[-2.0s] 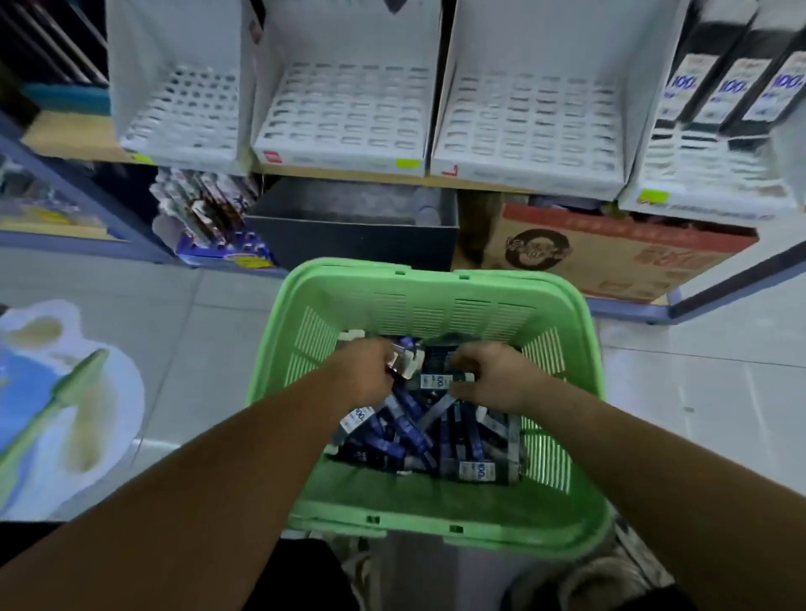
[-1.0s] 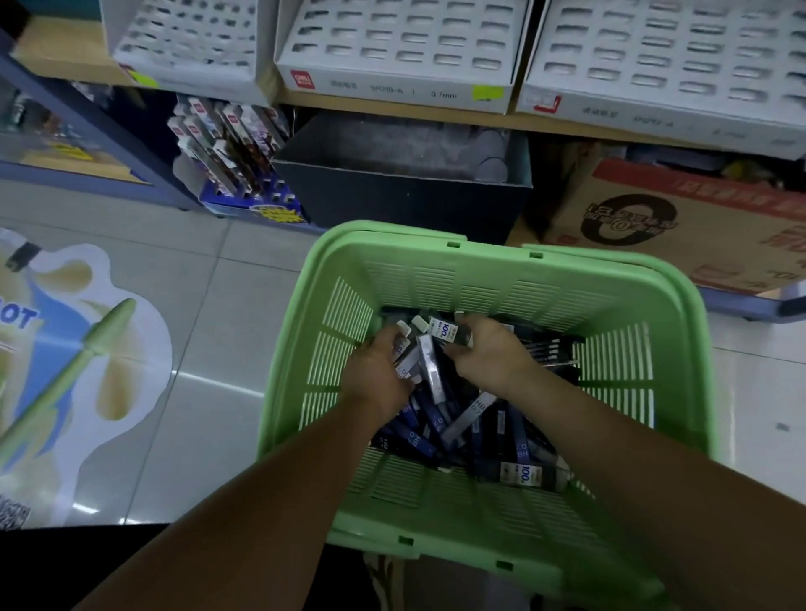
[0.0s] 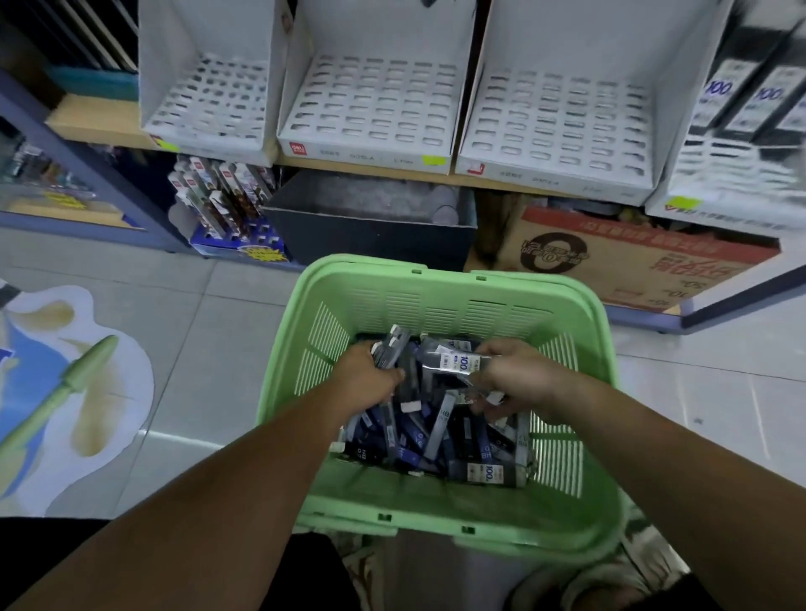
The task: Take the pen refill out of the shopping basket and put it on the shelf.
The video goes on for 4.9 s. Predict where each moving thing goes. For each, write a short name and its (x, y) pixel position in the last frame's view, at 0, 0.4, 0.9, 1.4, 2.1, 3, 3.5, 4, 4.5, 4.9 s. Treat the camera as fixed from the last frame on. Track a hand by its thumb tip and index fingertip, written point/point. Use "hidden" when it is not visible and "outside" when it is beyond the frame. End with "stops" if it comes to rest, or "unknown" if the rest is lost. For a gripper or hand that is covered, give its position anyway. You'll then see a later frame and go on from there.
bunch of refill cases: (390, 349) (443, 263) (609, 106) (650, 87) (636, 90) (623, 98) (617, 95) (626, 77) (681, 52) (702, 63)
white-capped 100 refill case: (456, 362) (490, 322) (731, 139) outside (780, 64) (774, 64) (741, 93) (730, 95) (748, 90) (765, 85)
white-capped 100 refill case: hidden hidden hidden hidden hidden hidden hidden (728, 67) outside outside
left hand: (404, 373)/(388, 362) (471, 295)/(449, 299) (669, 189)/(610, 182) (673, 143)/(619, 130) (684, 126)/(608, 121) (668, 136)/(614, 136) (662, 136)/(612, 139) (677, 114)/(617, 121) (755, 75)/(705, 98) (756, 103)/(700, 106)
right hand: (477, 390)/(469, 361) (516, 349)/(508, 323) (772, 90)/(757, 92) outside outside (798, 52)/outside (767, 76)/outside (795, 46)/outside outside outside

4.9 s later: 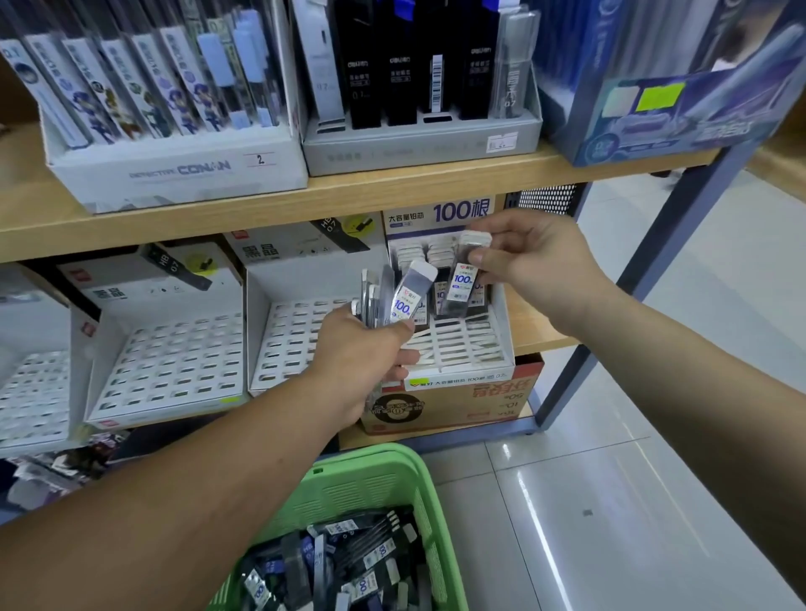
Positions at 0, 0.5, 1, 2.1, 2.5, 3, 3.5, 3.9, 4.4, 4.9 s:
bunch of refill cases: (377, 302) (372, 308) (385, 300) (402, 315) (398, 314) (399, 321) (361, 324) (220, 323) (219, 348) (215, 362)
white-capped 100 refill case: (462, 277) (451, 297) (444, 296) stops
white-capped 100 refill case: (409, 295) (406, 300) (426, 293) (484, 291) (473, 297) (477, 296) (472, 294) stops
slim HB refill case: hidden hidden hidden hidden hidden (425, 308) (412, 294) (275, 354) (273, 284) (280, 305)
left hand: (416, 319)/(393, 322) (410, 324)/(394, 328) (427, 322)/(415, 327) (438, 327)/(424, 335) (432, 329)/(421, 330) (428, 336)/(422, 344) (404, 315)/(398, 328) (266, 333)/(264, 350) (247, 351)/(248, 349) (244, 371)/(245, 365)
right hand: (473, 258)/(470, 236) (455, 286)/(454, 272) (455, 253)/(454, 255) (507, 274)/(499, 262) (484, 280)/(477, 262) (489, 282)/(489, 256) (421, 299)/(405, 260) (292, 367)/(284, 357) (267, 292)/(280, 291) (279, 313)/(288, 313)

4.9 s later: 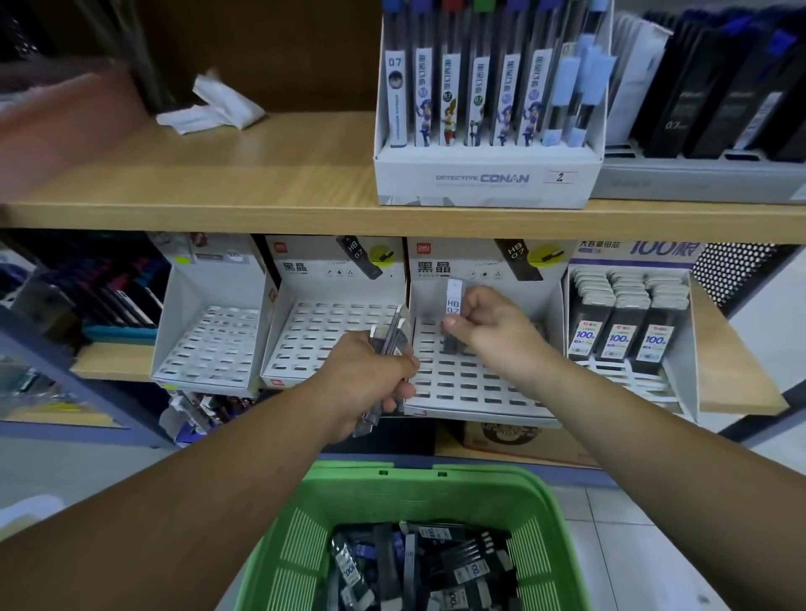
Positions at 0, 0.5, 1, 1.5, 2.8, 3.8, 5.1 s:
bunch of refill cases: (387, 350) (382, 369) (380, 380) (431, 367) (520, 379) (569, 355) hidden
slim HB refill case: (452, 309) (434, 296) stops
white-capped 100 refill case: hidden hidden (389, 376) (473, 357) (588, 343) hidden (583, 333)
white-capped 100 refill case: hidden hidden hidden hidden (527, 351) (595, 339) (618, 335)
left hand: (413, 365)/(411, 359) (410, 386)/(409, 380) (396, 359)/(414, 361) (481, 345)/(473, 364) (548, 372)/(536, 374) (601, 364)/(596, 366) (557, 332)/(551, 317)
right hand: (448, 316)/(457, 317) (432, 308)/(435, 305) (433, 311)/(435, 313) (492, 334)/(490, 338) (605, 330)/(605, 317) (637, 324)/(630, 302) (645, 307)/(662, 300)

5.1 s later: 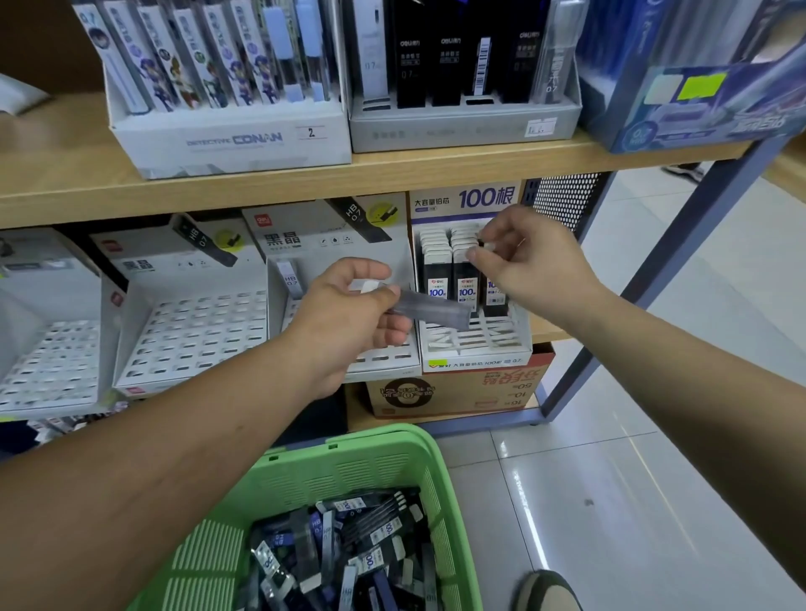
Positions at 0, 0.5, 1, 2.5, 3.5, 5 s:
white-capped 100 refill case: (426, 309) (455, 272) (491, 288) (498, 286) (491, 296) (491, 296)
left hand: (393, 289)/(388, 276) (446, 283)/(447, 295) (463, 296)/(465, 293) (437, 340)/(432, 313) (263, 607)/(265, 590) outside/(275, 577)
right hand: (463, 253)/(480, 245) (481, 296)/(480, 304) (493, 270)/(487, 257) (504, 288)/(499, 234) (347, 573)/(360, 562) (358, 528)/(375, 522)

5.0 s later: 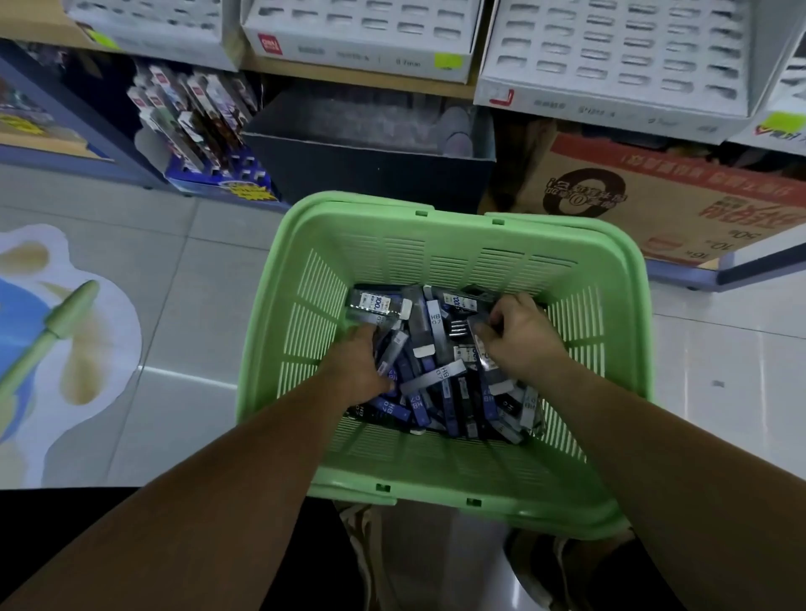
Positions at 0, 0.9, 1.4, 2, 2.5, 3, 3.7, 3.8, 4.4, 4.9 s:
second bunch of refill cases: hidden (394, 320) (398, 318) (395, 342) (377, 334) (391, 364) (391, 268) (407, 253) (605, 287) outside
left hand: (396, 390)/(376, 337) (407, 349)/(391, 337) (399, 355)/(381, 309) (408, 357)/(389, 339) (397, 336)/(398, 337) (415, 330)/(421, 337) (417, 266)/(413, 291) (439, 252)/(418, 290) unknown
right hand: (474, 324)/(494, 324) (463, 345)/(481, 329) (485, 341)/(492, 308) (493, 358)/(482, 325) (462, 385)/(478, 328) (474, 366)/(475, 334) (467, 364)/(448, 331) (472, 374)/(454, 329) outside/(746, 159) unknown

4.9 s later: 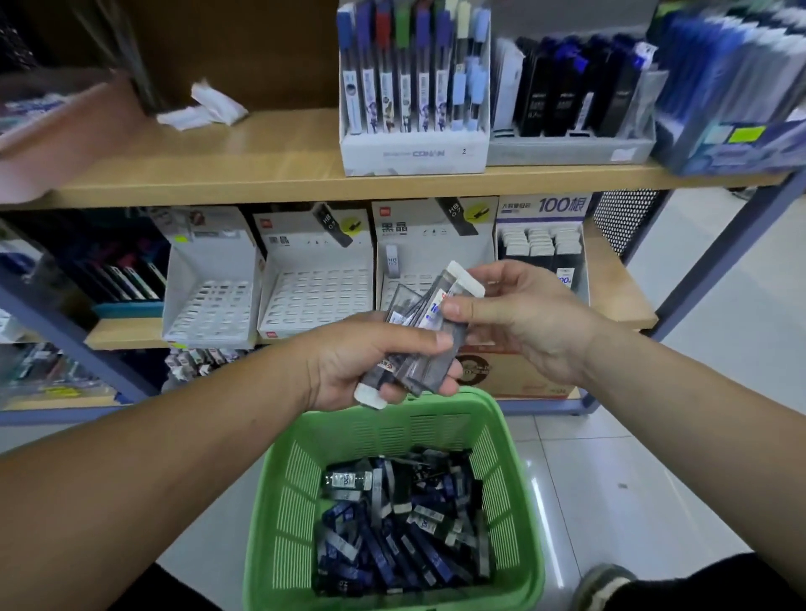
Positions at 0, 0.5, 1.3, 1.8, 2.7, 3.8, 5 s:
second bunch of refill cases: (416, 340) (463, 313) (469, 291) (473, 298) (469, 301) (480, 275) (489, 279)
white-capped 100 refill case: hidden (512, 319) (537, 267) (526, 262) (520, 281) hidden (520, 280)
white-capped 100 refill case: hidden hidden hidden hidden (481, 310) (502, 298) (546, 281)
left hand: (450, 344)/(455, 346) (501, 334)/(482, 328) (506, 279)/(486, 301) (499, 279)/(489, 307) (488, 304)/(483, 310) (507, 293)/(494, 291) (509, 301)/(499, 300)
right hand: (447, 316)/(454, 285) (503, 297)/(510, 294) (552, 261)/(547, 260) (533, 251)/(527, 248) (522, 272)/(510, 258) (529, 257)/(522, 254) (548, 269)/(542, 258)

